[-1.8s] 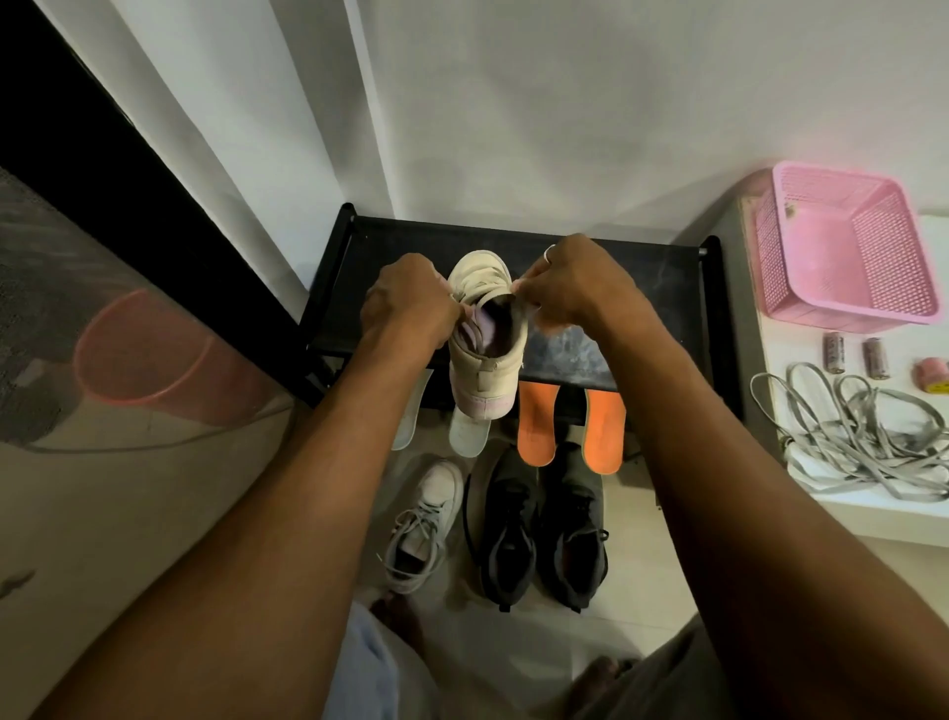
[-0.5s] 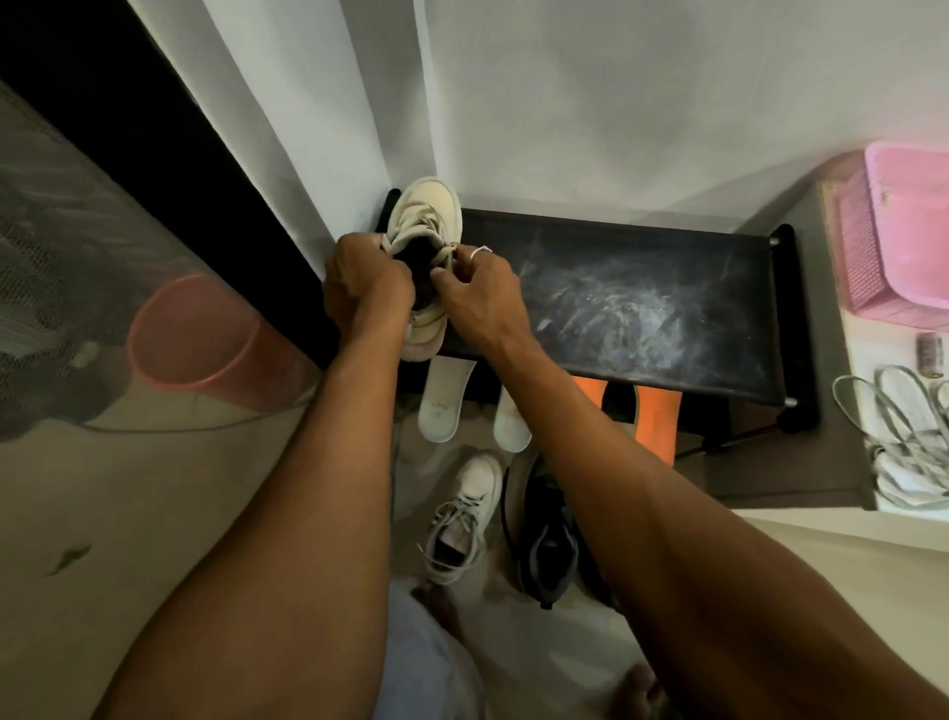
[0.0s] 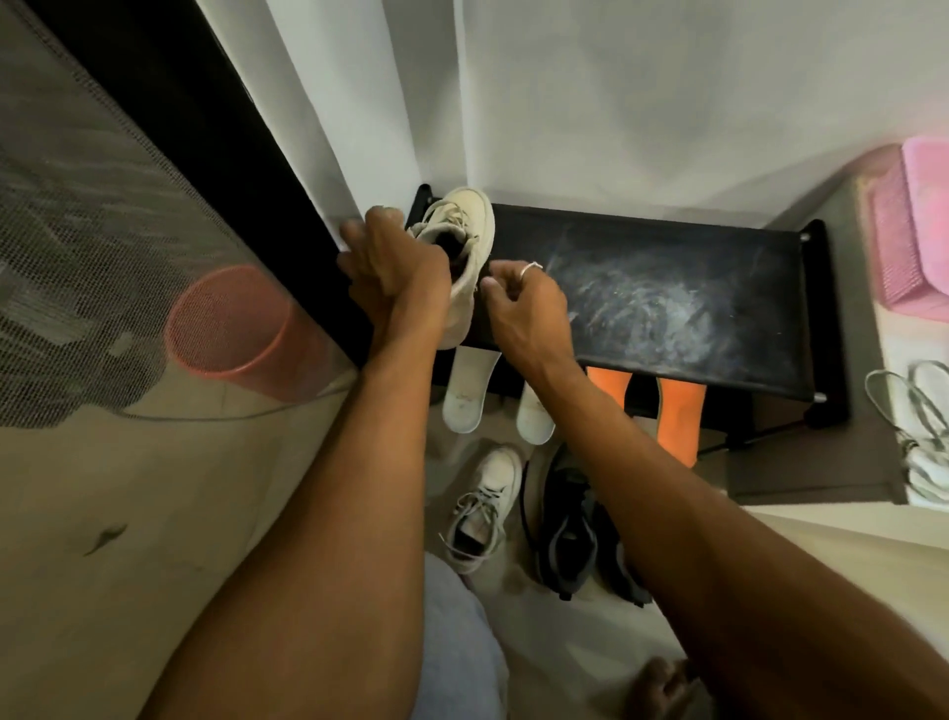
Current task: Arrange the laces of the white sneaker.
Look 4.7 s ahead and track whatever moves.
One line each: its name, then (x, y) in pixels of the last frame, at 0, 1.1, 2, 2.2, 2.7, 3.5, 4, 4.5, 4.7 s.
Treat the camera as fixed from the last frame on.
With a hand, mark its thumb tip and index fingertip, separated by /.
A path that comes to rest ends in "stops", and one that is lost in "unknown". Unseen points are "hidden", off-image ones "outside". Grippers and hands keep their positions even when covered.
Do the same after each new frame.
white sneaker: (483, 511) (486, 496) (557, 545) (606, 500) (638, 339) (612, 327) stops
left hand: (408, 244)/(399, 212) (472, 509)/(457, 508) (533, 474)/(494, 481) (572, 411)/(532, 436) (604, 274)/(592, 316) (586, 278)/(579, 277) (581, 267)/(577, 255) stops
right hand: (488, 280)/(478, 289) (489, 530)/(499, 527) (586, 471)/(611, 500) (627, 420)/(651, 444) (638, 291)/(672, 324) (625, 274)/(611, 284) (651, 257)/(633, 289) (622, 268)/(615, 285) (618, 269)/(610, 284)

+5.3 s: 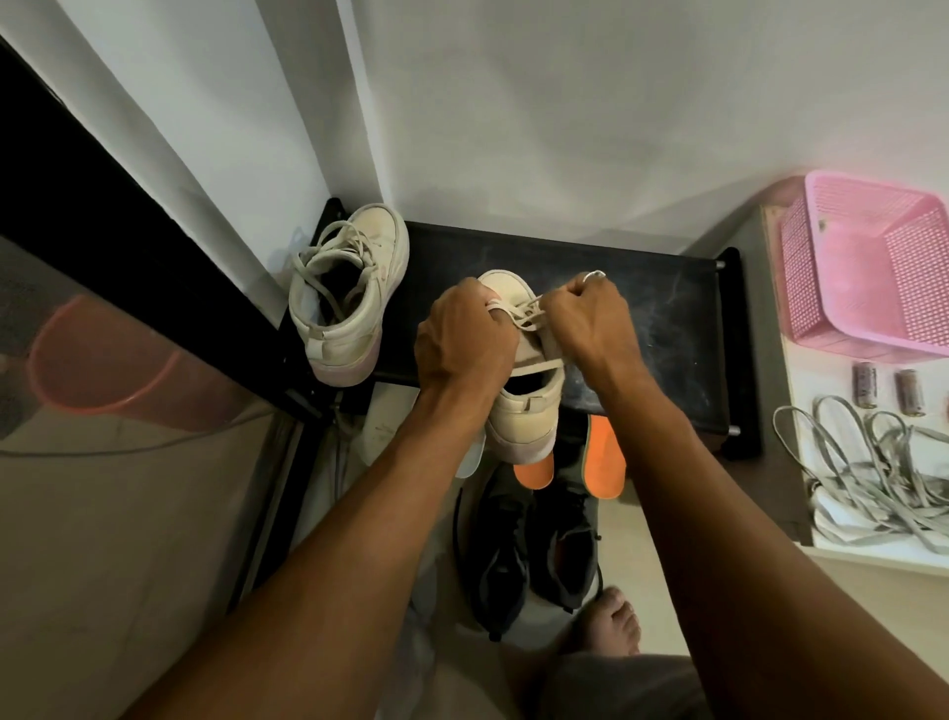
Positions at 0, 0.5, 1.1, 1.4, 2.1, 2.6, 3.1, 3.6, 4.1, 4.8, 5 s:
left hand: (482, 299)/(483, 289) (505, 318)/(493, 299) (498, 312)/(497, 282) (507, 310)/(492, 292) (511, 334)/(499, 302) (475, 340)/(476, 312) (502, 345)/(522, 348) (545, 350)/(517, 324) (515, 299)/(500, 279) (523, 288)/(495, 310) (538, 282)/(500, 318)
right hand: (556, 297)/(548, 308) (526, 308)/(525, 312) (525, 312)/(522, 297) (529, 309)/(528, 312) (540, 331)/(548, 341) (565, 346)/(560, 340) (549, 352)/(569, 317) (555, 349)/(559, 334) (592, 364)/(589, 339) (552, 295)/(555, 293) (557, 290)/(560, 288)

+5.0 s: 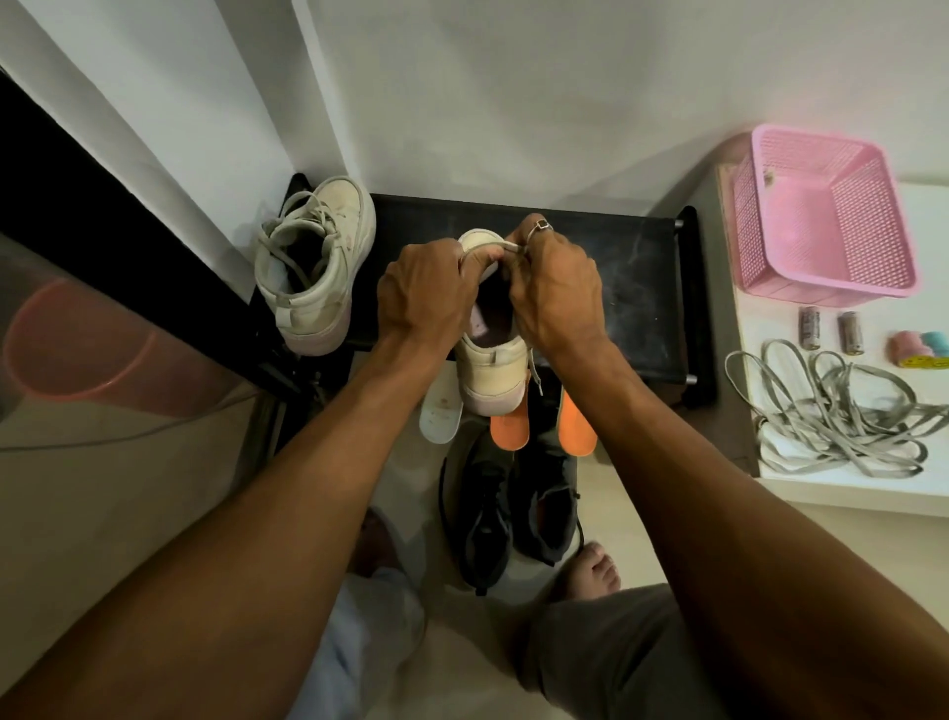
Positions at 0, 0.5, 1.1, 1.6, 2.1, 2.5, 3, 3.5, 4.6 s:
left hand: (494, 241)/(461, 279) (467, 250)/(452, 260) (464, 249)/(451, 282) (479, 282)/(452, 294) (460, 290)/(442, 309) (482, 288)/(481, 292) (489, 273)/(483, 270) (491, 310)/(457, 305) (470, 295)/(452, 302)
right hand: (514, 249)/(517, 248) (511, 253)/(524, 255) (507, 255)/(522, 262) (513, 271)/(534, 305) (508, 275)/(542, 299) (488, 275)/(500, 292) (498, 272)/(496, 275) (496, 298)/(513, 310) (529, 295)/(535, 296)

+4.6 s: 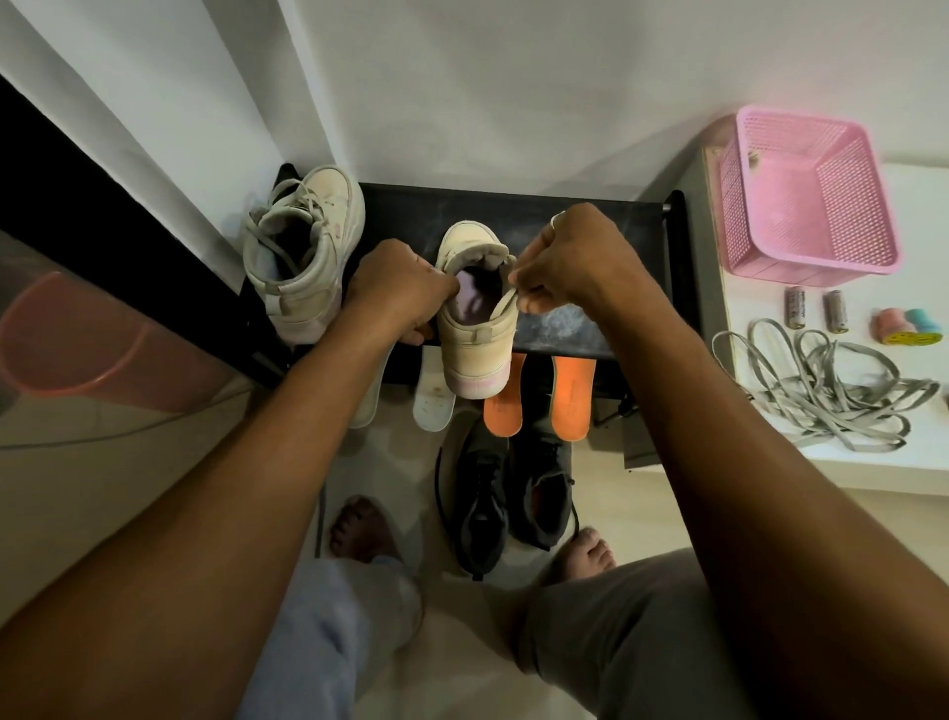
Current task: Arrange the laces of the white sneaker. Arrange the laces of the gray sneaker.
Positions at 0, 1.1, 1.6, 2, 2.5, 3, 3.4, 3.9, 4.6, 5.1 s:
white sneaker: (477, 307) (411, 252) (402, 257) stops
gray sneaker: (479, 496) (479, 496) (479, 496) (479, 496) (479, 496) (483, 485) (482, 491) (463, 563) (523, 408) (538, 334)
left hand: (458, 280)/(441, 287) (373, 235)/(372, 226) (367, 237)/(347, 210) (462, 361)/(473, 373) (468, 443)/(462, 450) (466, 490)/(463, 498) (466, 498)/(466, 506) (453, 522)/(437, 516) (528, 343)/(465, 375) (531, 300)/(513, 305)
right hand: (517, 279)/(523, 279) (411, 236)/(449, 232) (389, 250)/(432, 240) (518, 339)/(516, 358) (501, 445)/(513, 449) (501, 499)/(505, 497) (521, 496)/(520, 496) (464, 525)/(481, 537) (570, 349)/(621, 387) (552, 296)/(578, 305)

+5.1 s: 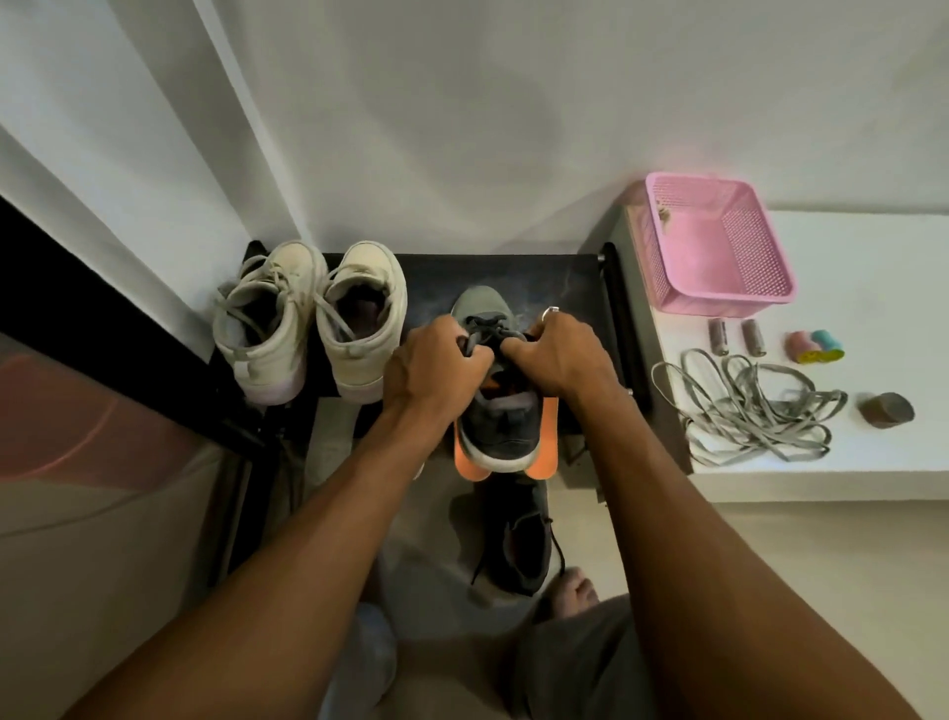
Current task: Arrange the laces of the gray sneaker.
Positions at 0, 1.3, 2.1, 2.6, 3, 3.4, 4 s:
left hand: (482, 347)/(466, 353) (476, 319)/(477, 318) (498, 349)/(493, 343) (490, 355)/(489, 361) (483, 331)/(475, 336) (466, 330)/(487, 325) (481, 316)/(481, 322)
right hand: (501, 342)/(526, 349) (509, 318)/(508, 335) (513, 349)/(493, 345) (506, 356)/(492, 364) (513, 335)/(503, 348) (517, 335)/(493, 330) (511, 324)/(503, 329)

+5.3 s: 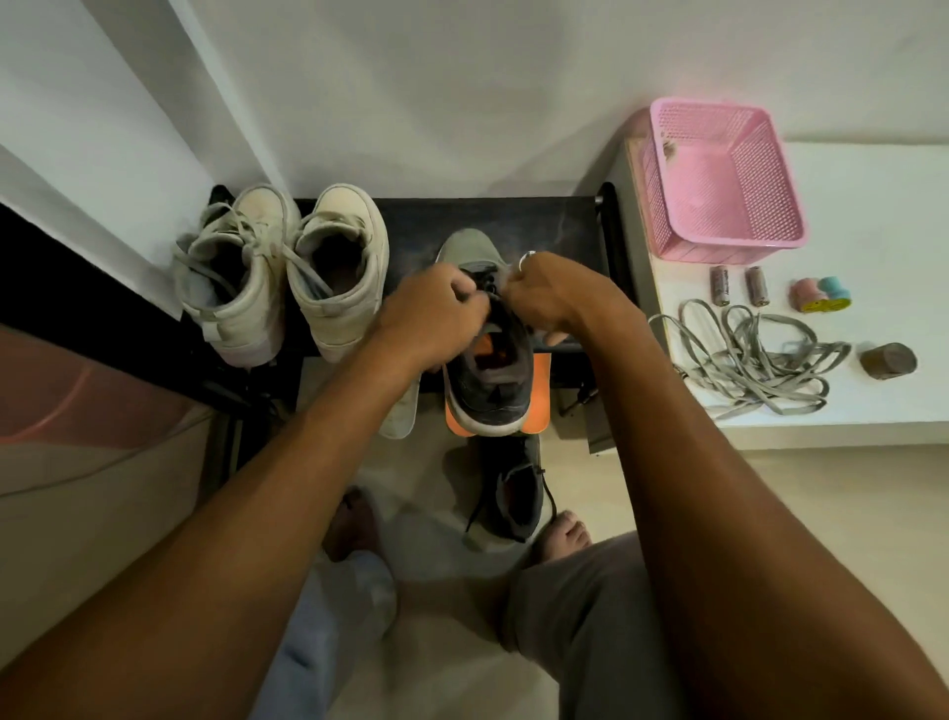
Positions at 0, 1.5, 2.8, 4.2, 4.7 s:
gray sneaker: (486, 333) (465, 309) (470, 309) (470, 311) (460, 317)
left hand: (482, 294)/(477, 291) (426, 280)/(443, 268) (443, 242)/(421, 249) (442, 231)/(427, 249) (444, 232)/(427, 252)
right hand: (509, 289)/(512, 307) (462, 275)/(466, 267) (464, 262)/(478, 259) (464, 263)/(478, 264) (461, 254)/(485, 268)

